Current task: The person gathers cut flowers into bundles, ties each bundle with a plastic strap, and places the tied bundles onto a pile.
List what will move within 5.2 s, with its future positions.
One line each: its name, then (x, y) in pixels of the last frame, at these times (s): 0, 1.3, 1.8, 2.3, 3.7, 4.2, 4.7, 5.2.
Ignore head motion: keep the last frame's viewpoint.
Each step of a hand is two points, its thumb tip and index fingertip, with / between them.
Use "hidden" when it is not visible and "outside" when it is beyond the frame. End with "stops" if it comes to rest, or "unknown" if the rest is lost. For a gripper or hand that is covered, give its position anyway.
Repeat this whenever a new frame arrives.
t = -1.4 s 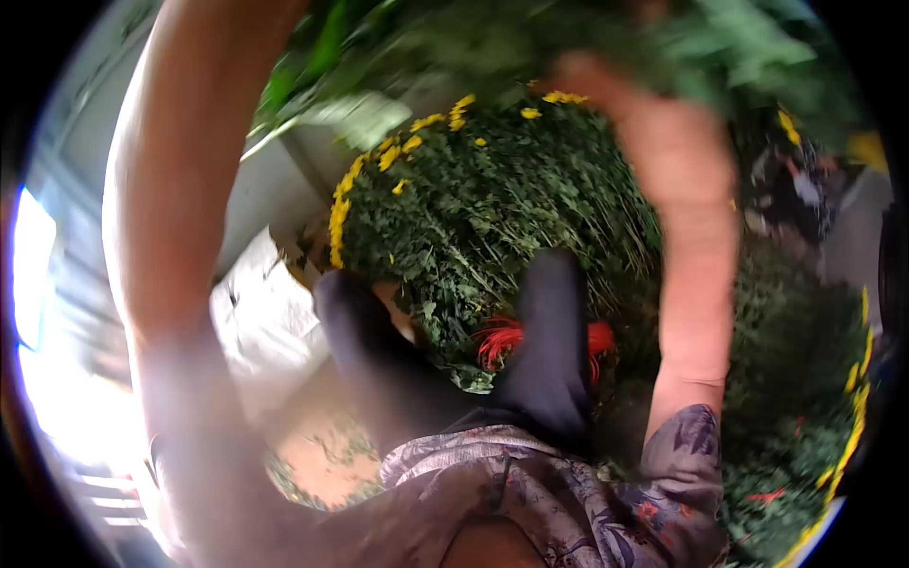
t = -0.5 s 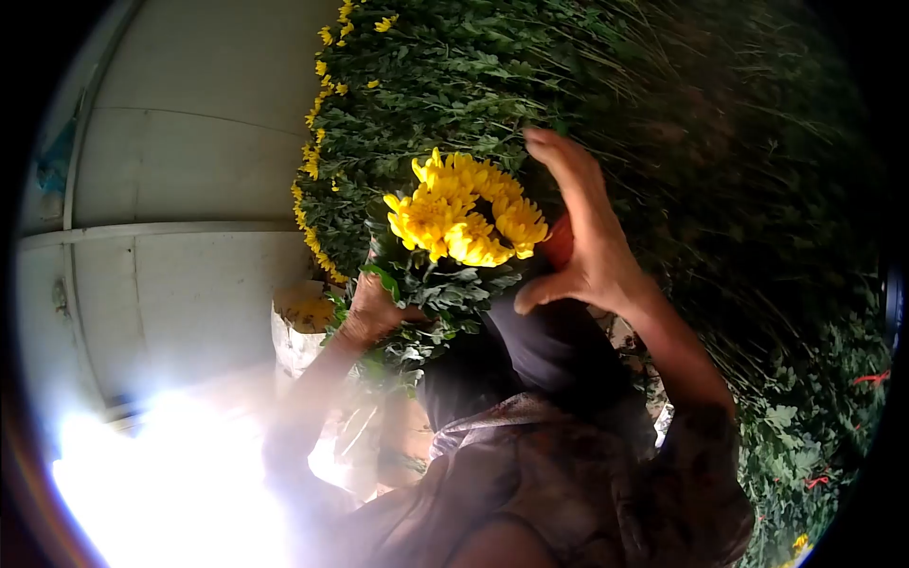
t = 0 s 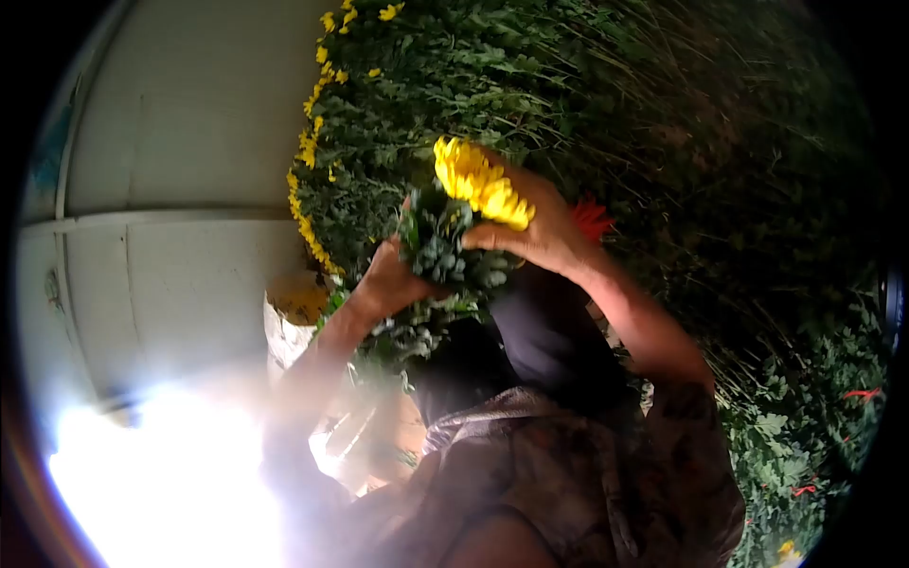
bunch of yellow chrysanthemums: (443, 248) (429, 259) (384, 255) (278, 252) (404, 268) (386, 313) (393, 312) (393, 322)
red plastic strap: hidden hidden hidden hidden (308, 287) (360, 275) (399, 263) (389, 279)
left hand: (451, 298)/(426, 208) (417, 317)/(394, 279) (412, 344)/(400, 327) (368, 328)/(358, 308) (415, 304)/(404, 290) (429, 293)/(430, 280) (427, 295)/(422, 286) (378, 249)/(402, 271)
right hand: (467, 256)/(473, 149) (422, 441)/(399, 403) (382, 349)/(374, 306) (607, 240)/(610, 231) (386, 348)/(395, 346) (362, 255)/(374, 266) (375, 262)/(379, 265) (386, 261)/(386, 271)

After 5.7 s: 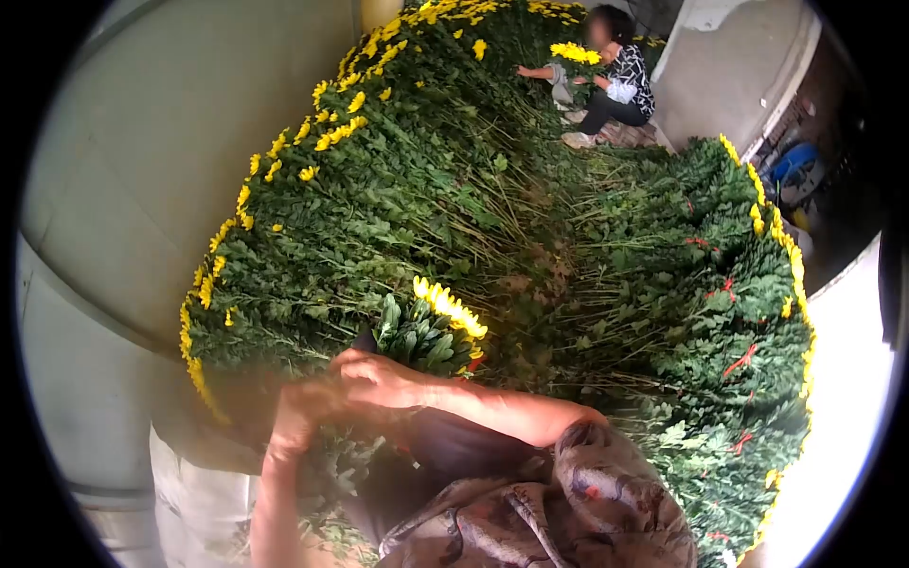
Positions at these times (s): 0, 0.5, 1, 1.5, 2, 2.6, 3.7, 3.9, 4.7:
bunch of yellow chrysanthemums: (386, 376) (375, 384) (370, 383) (365, 387) (366, 396) (377, 403) (389, 381) (387, 384) (376, 384)
red plastic strap: (360, 386) (345, 401) (346, 405) (342, 404) hidden hidden hidden hidden (367, 418)
left hand: (337, 401)/(336, 396) (328, 386)/(324, 389) (327, 389)/(325, 391) (331, 386)/(330, 385) (316, 415)/(306, 420) (302, 376)/(321, 394) (356, 423)/(352, 417) stops
right hand: (349, 397)/(340, 387) (347, 379)/(343, 373) (345, 392)/(350, 382) (351, 394)/(352, 387) (392, 428)/(386, 423) (386, 435)/(391, 429) (375, 402)/(374, 392) (371, 429)/(369, 430) (365, 405)/(367, 397)

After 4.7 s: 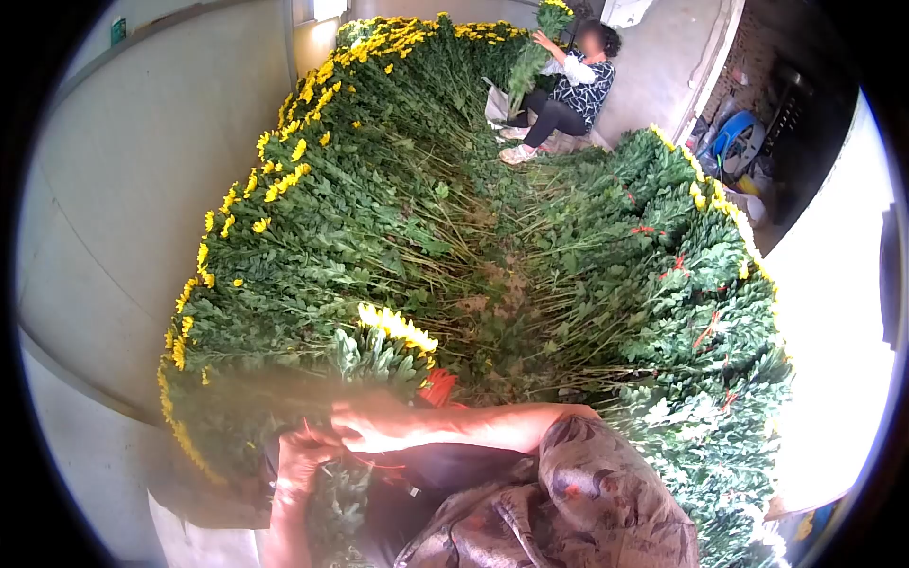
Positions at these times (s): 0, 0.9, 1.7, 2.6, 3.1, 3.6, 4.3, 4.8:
bunch of yellow chrysanthemums: (358, 423) (369, 431) (363, 333) (593, 221) (614, 264) (614, 264) hidden hidden
red plastic strap: (355, 454) hidden (406, 277) (623, 212) (655, 247) (655, 247) hidden hidden
bunch of yellow chrysanthemums: hidden hidden hidden hidden hidden hidden (251, 404) (221, 431)
left hand: (342, 456)/(339, 448) (339, 454)/(340, 453) (315, 472)/(283, 439) (304, 413)/(287, 389) (294, 427)/(282, 410) (299, 407)/(287, 384) (289, 431)/(292, 428) (289, 458)/(284, 453)
right hand: (351, 437)/(351, 429) (385, 436)/(377, 429) (361, 399)/(342, 383) (662, 269)/(655, 257) (707, 379)/(709, 384) (646, 325)/(652, 319) (296, 408)/(292, 394) (267, 420)/(249, 388)

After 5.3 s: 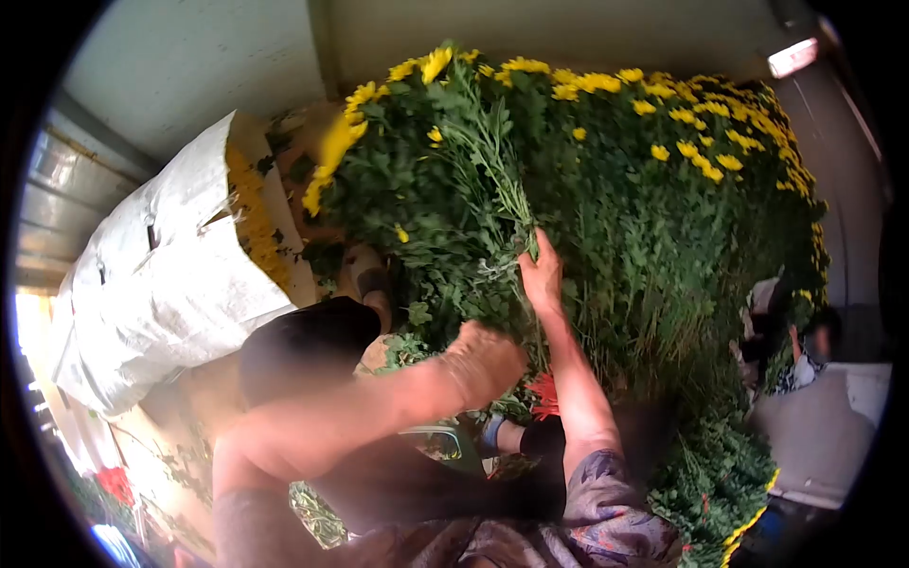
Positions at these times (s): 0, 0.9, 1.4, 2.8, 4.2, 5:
bunch of yellow chrysanthemums: (490, 213) (554, 184) (506, 182) (631, 228) (389, 163) (452, 141)
left hand: (497, 378)/(504, 356) (614, 193)/(616, 186) (557, 184)/(566, 190) (636, 209)/(643, 231) (389, 118)/(426, 129) (453, 127)/(492, 136)
right hand: (522, 253)/(535, 230) (521, 357)/(531, 338) (491, 374)/(487, 355) (721, 217)/(713, 195) (524, 235)/(531, 224) (500, 301)/(504, 287)

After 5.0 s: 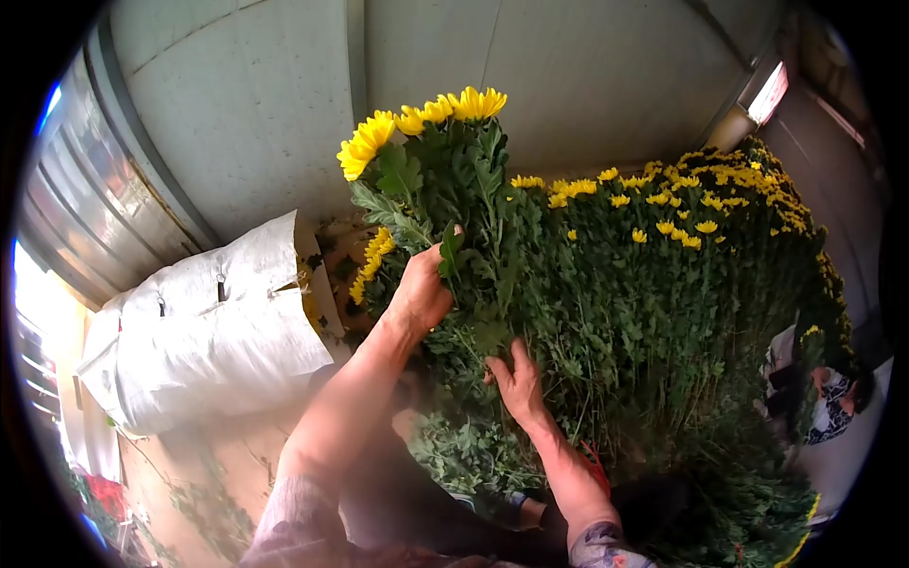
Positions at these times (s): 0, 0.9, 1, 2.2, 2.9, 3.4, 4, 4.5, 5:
bunch of yellow chrysanthemums: (457, 241) (424, 244) (423, 243) (415, 254) (475, 253) (500, 250) (407, 269) (437, 249) (438, 260)
left hand: (454, 230)/(477, 235) (434, 231)/(446, 237) (437, 229)/(448, 236) (421, 230)/(433, 231) (481, 234)/(492, 238) (487, 239)/(509, 244) (405, 246)/(407, 244) (450, 243)/(451, 247) (452, 245)/(460, 251)
right hand: (498, 355)/(501, 346) (540, 317)/(565, 298) (537, 315)/(563, 298) (579, 349)/(606, 330) (605, 327)/(605, 324) (543, 361)/(547, 347) (532, 379)/(545, 364) (559, 354)/(570, 337) (515, 389)/(511, 378)

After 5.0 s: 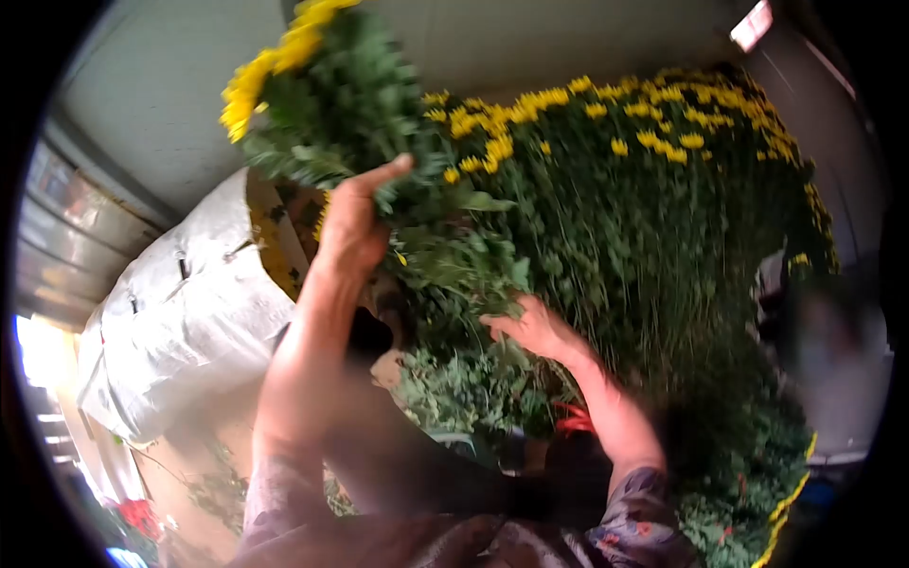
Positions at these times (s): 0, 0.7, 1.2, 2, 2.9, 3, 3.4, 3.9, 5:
bunch of yellow chrysanthemums: (391, 185) (381, 207) (389, 202) (390, 204) (376, 204) (377, 205) (381, 201) (392, 202) (380, 206)
left hand: (400, 164)/(412, 171) (386, 194)/(395, 195) (394, 202)/(403, 201) (400, 199)/(407, 203) (383, 198)/(388, 197) (383, 199)/(388, 198) (391, 197)/(395, 197) (399, 199)/(403, 201) (389, 202)/(393, 202)
right hand: (498, 321)/(492, 308) (513, 300)/(530, 285) (529, 274)/(532, 272) (549, 248)/(560, 241) (563, 261)/(576, 256) (572, 255)/(585, 245) (533, 258)/(542, 250) (587, 239)/(592, 240) (532, 271)/(537, 263)

